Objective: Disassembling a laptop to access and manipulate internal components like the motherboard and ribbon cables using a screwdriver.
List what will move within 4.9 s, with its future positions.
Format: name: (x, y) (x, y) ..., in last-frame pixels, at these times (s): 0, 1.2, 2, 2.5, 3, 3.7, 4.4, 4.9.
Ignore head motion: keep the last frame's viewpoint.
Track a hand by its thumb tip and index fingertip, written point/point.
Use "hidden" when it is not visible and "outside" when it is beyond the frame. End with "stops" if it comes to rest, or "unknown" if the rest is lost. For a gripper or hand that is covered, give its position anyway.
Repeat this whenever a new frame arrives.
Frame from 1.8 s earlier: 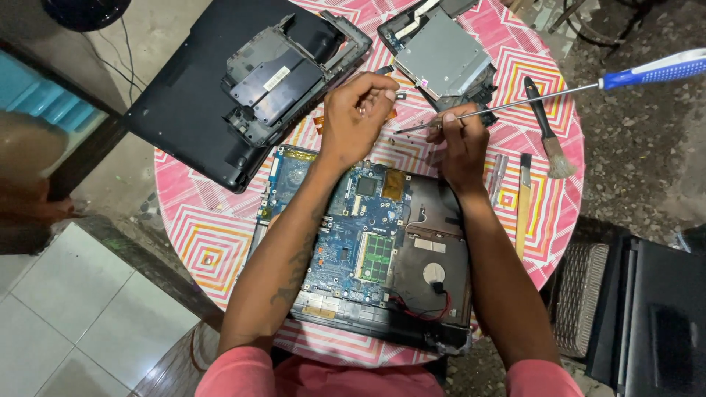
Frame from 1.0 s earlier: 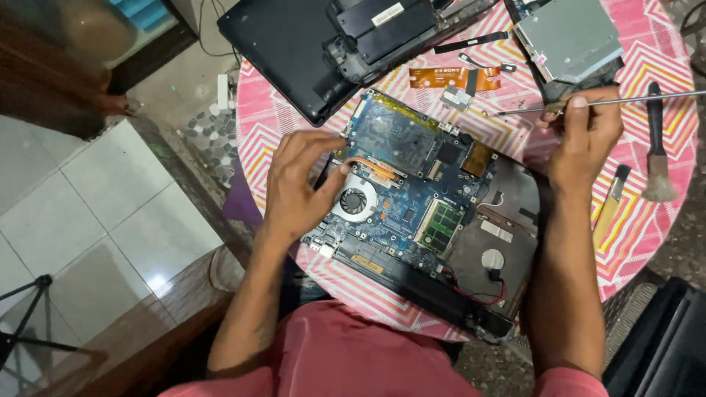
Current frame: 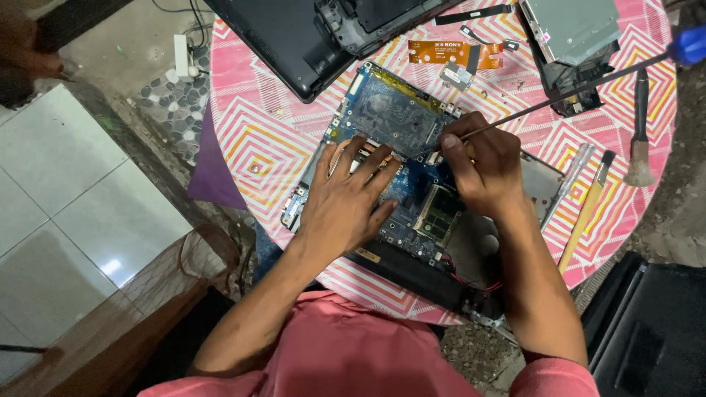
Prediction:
long screwdriver with blue and white handle: (629, 69) (583, 80) (556, 112) (519, 82) (508, 75) (510, 60) (509, 68) (516, 76)
left hand: (394, 201)/(400, 163) (397, 195)/(396, 163) (380, 144)/(385, 112) (537, 116)/(541, 100) (534, 109)/(539, 95) (514, 104)/(534, 84) (509, 114)/(536, 96) (497, 118)/(512, 113)
right hand: (448, 133)/(443, 146) (426, 142)/(422, 145) (410, 149)/(442, 161) (428, 162)/(434, 146) (428, 155)/(431, 144) (441, 133)/(449, 131) (450, 132)/(455, 137) (445, 137)/(454, 140)

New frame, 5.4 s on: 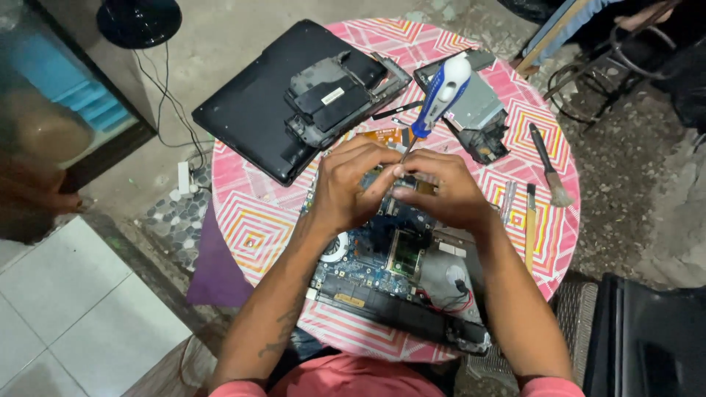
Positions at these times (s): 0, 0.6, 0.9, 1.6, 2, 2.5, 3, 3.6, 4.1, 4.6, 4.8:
long screwdriver with blue and white handle: (415, 139) (427, 143) (427, 145) (458, 145) (582, 126) (586, 155) (576, 150) (558, 150) (570, 172) (576, 161) (564, 142)
left hand: (400, 165)/(405, 162) (405, 169)/(405, 167) (407, 173)/(404, 172) (424, 176)/(427, 171) (420, 162)/(425, 154) (417, 164)/(420, 159) (415, 151)/(420, 152) (414, 151)/(417, 154) (415, 155)/(416, 156) (415, 152)/(418, 152) (430, 151)/(434, 142)
right hand: (398, 181)/(402, 172) (451, 98)/(468, 75) (452, 97)/(474, 75) (385, 216)/(390, 226) (496, 135)/(483, 142) (501, 139)/(486, 149) (496, 140)/(481, 148) (472, 145)/(460, 153) (504, 138)/(488, 146) (488, 142)/(474, 150) (469, 146)/(459, 155)

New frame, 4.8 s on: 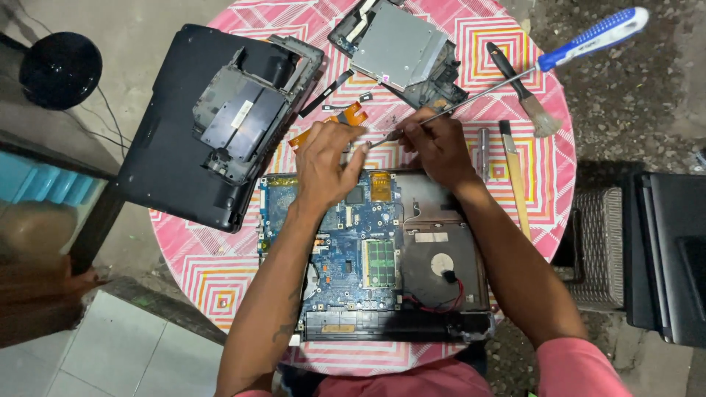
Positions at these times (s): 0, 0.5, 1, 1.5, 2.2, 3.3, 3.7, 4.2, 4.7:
long screwdriver with blue and white handle: (518, 76) (498, 130) (509, 111) (533, 100) (529, 99) (519, 75) (484, 88) (541, 74) (557, 94)
left hand: (363, 145)/(364, 133) (366, 147)/(370, 146) (358, 141)/(364, 143) (345, 138)/(349, 136) (347, 139)/(351, 137) (287, 114)/(292, 111) (266, 136)/(273, 131) (354, 145)/(348, 157) (362, 146)/(373, 135)
right hand: (407, 120)/(401, 132) (385, 141)/(375, 143) (397, 133)/(385, 135) (425, 114)/(408, 118) (421, 116)/(406, 119) (427, 109)/(416, 120) (422, 110)/(418, 123) (439, 104)/(428, 111) (453, 98)/(435, 105)

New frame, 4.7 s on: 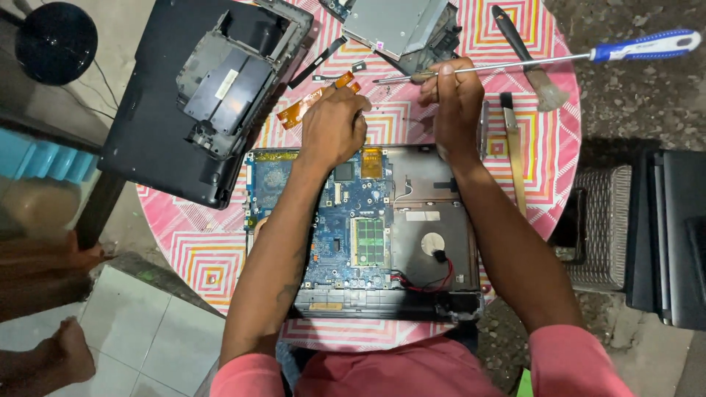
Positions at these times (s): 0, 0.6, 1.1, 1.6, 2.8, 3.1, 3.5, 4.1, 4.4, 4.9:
long screwdriver with blue and white handle: (563, 58) (556, 54) (542, 40) (543, 41) (542, 40) (539, 37) (533, 36) (471, 58) stops
left hand: (354, 119)/(365, 107) (354, 105)/(357, 105) (351, 101)/(361, 93) (353, 101)/(363, 89) (354, 103)/(362, 92) (354, 107)/(362, 91) (340, 87)/(349, 75) (266, 275)/(257, 254) (272, 273)/(249, 248) (293, 265)/(251, 226)
right hand: (448, 64)/(430, 72) (441, 66)/(423, 84) (432, 70)/(419, 84) (433, 69)/(418, 84) (431, 71)/(415, 88) (429, 72)/(415, 85) (424, 72)/(414, 82) (422, 72)/(420, 86) (435, 66)/(432, 77) (438, 66)/(436, 75)

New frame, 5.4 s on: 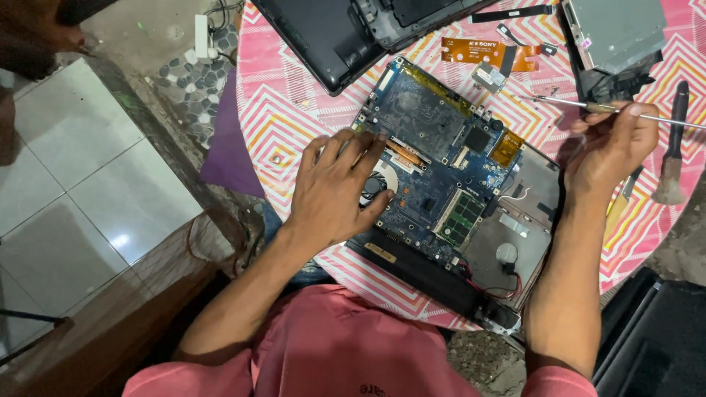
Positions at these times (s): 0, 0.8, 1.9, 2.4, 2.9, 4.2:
long screwdriver with blue and white handle: (678, 122) (613, 76) (585, 87) (524, 77) (502, 52) (492, 53)
left hand: (390, 195)/(384, 140) (381, 174)/(384, 150) (379, 172)/(382, 158) (379, 172)/(381, 158) (391, 141)/(385, 109) (457, 113)/(475, 94)
right hand: (636, 107)/(615, 113) (434, 123)/(427, 133) (426, 132)/(418, 138) (402, 138)/(402, 136) (396, 134)/(417, 143) (414, 132)/(420, 130)

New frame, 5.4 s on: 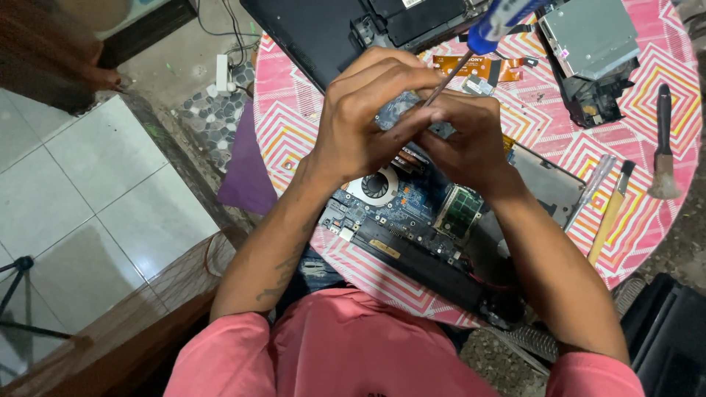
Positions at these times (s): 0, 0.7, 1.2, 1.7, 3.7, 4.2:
long screwdriver with blue and white handle: (468, 56) (465, 55) (440, 46) (466, 6) (453, 35) (626, 74)
left hand: (439, 105)/(438, 81) (442, 111)/(436, 84) (436, 109)/(433, 68) (476, 12)/(477, 17) (447, 65)/(455, 66) (446, 125)/(467, 52)
right hand: (405, 123)/(403, 122) (403, 124)/(399, 123) (401, 133)/(393, 126) (395, 134)/(400, 131) unknown

